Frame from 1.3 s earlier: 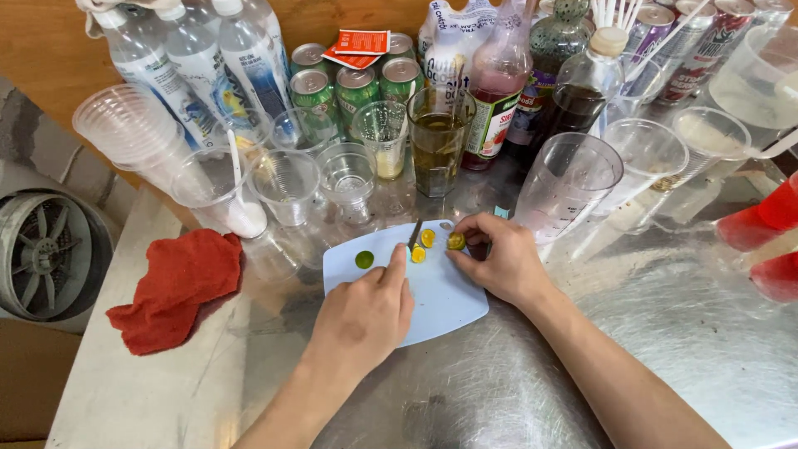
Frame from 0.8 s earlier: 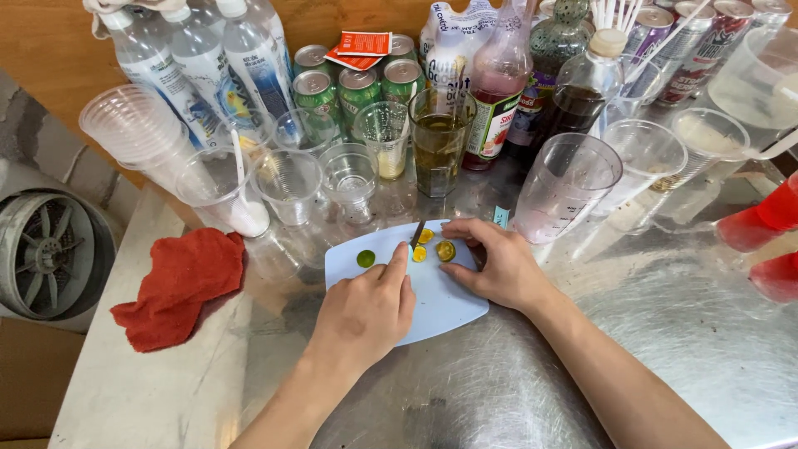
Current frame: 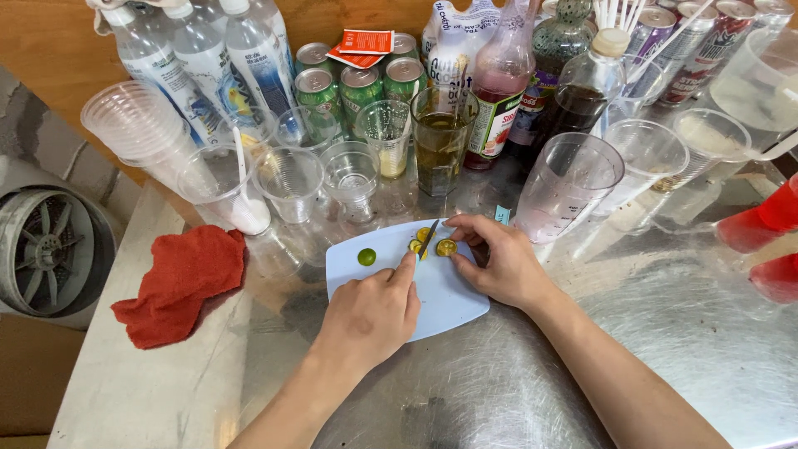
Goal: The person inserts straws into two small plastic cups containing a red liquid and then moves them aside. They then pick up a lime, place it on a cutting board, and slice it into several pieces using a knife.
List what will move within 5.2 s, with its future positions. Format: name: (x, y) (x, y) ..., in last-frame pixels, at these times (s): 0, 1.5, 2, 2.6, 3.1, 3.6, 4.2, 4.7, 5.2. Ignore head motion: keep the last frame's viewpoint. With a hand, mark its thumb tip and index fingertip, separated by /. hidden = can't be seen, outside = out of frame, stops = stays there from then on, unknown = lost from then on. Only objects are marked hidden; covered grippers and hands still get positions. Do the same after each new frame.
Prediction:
left hand: (407, 285)/(411, 257) (413, 294)/(413, 263) (413, 295)/(411, 263) (417, 294)/(418, 262) (418, 296)/(420, 259) (420, 296)/(428, 261) (411, 294)/(420, 265) (416, 286)/(424, 257) (415, 295)/(421, 264)
right hand: (455, 259)/(448, 225) (463, 261)/(447, 227) (457, 268)/(444, 231) (449, 266)/(450, 231) (452, 263)/(453, 243) stops

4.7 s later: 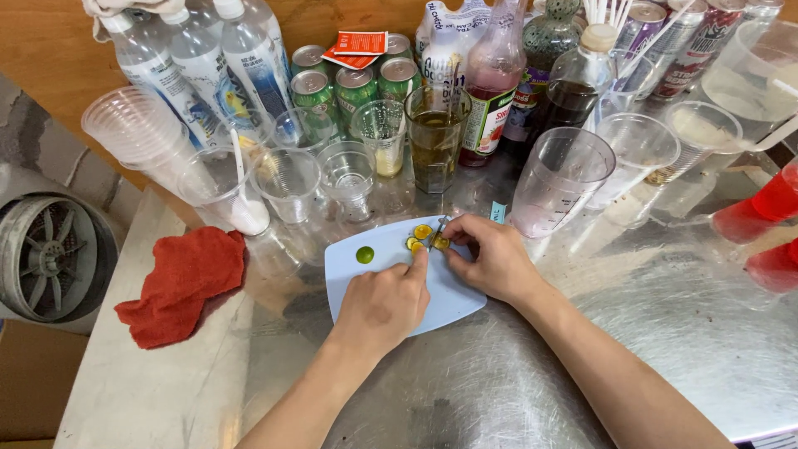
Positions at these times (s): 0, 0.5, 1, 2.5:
left hand: (413, 282)/(421, 254) (413, 291)/(418, 261) (403, 298)/(412, 264) (402, 294)/(413, 260)

